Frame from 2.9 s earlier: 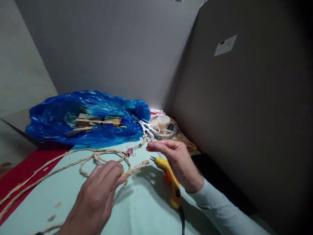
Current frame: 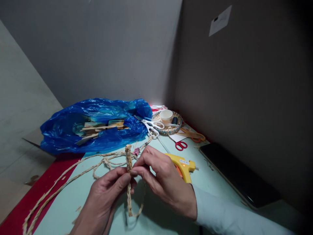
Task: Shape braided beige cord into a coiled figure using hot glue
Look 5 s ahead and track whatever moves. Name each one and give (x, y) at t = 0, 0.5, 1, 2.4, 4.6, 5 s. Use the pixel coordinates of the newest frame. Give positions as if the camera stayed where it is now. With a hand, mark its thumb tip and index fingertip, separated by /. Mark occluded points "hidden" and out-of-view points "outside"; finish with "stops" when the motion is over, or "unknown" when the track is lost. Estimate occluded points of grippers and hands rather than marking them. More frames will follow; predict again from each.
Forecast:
braided beige cord: (129, 178) (99, 173) (61, 196) (104, 182) (117, 189) (112, 204)
left hand: (133, 171)/(131, 175) (98, 164)/(93, 162) (45, 188)/(56, 187) (95, 180)/(96, 181) unknown
right hand: (133, 167)/(135, 177) (130, 168)/(130, 173) (83, 202)/(94, 222) (125, 176)/(126, 184) (128, 175)/(130, 184) (122, 185)/(125, 193)

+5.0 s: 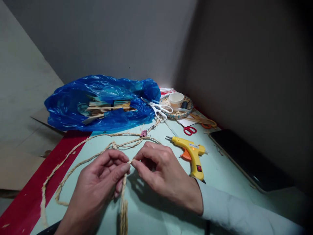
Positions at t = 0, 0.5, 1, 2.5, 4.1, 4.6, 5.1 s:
braided beige cord: (125, 178) (119, 178) (107, 170) (113, 170) (137, 168) (132, 165) (127, 162)
left hand: (131, 162)/(127, 162) (122, 156)/(117, 158) (106, 148)/(106, 149) (106, 147)/(104, 149) (142, 172)/(144, 174) unknown
right hand: (134, 162)/(136, 169) (133, 166)/(135, 173) (140, 167)/(132, 174) (134, 182)/(123, 175) (136, 143)/(137, 145) (202, 136)/(207, 149) (201, 163)/(204, 169)

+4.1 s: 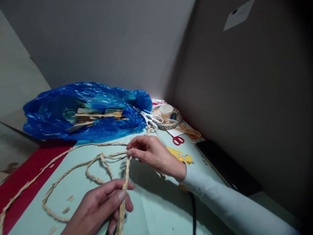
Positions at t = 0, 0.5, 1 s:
braided beige cord: (126, 181) (121, 179) (115, 176)
right hand: (126, 154)/(127, 156) (188, 147)/(193, 159) (188, 174)/(191, 179)

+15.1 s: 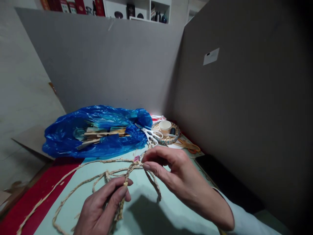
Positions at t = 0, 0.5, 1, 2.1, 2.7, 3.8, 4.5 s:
braided beige cord: (126, 181) (131, 183) (136, 185) (141, 173) (156, 175) (133, 186) (127, 184)
right hand: (144, 163)/(142, 166) (138, 166)/(130, 166) (135, 169)/(135, 168) (143, 171)/(142, 171) (152, 162)/(157, 163) (136, 178)/(132, 174) (130, 197)/(125, 203)

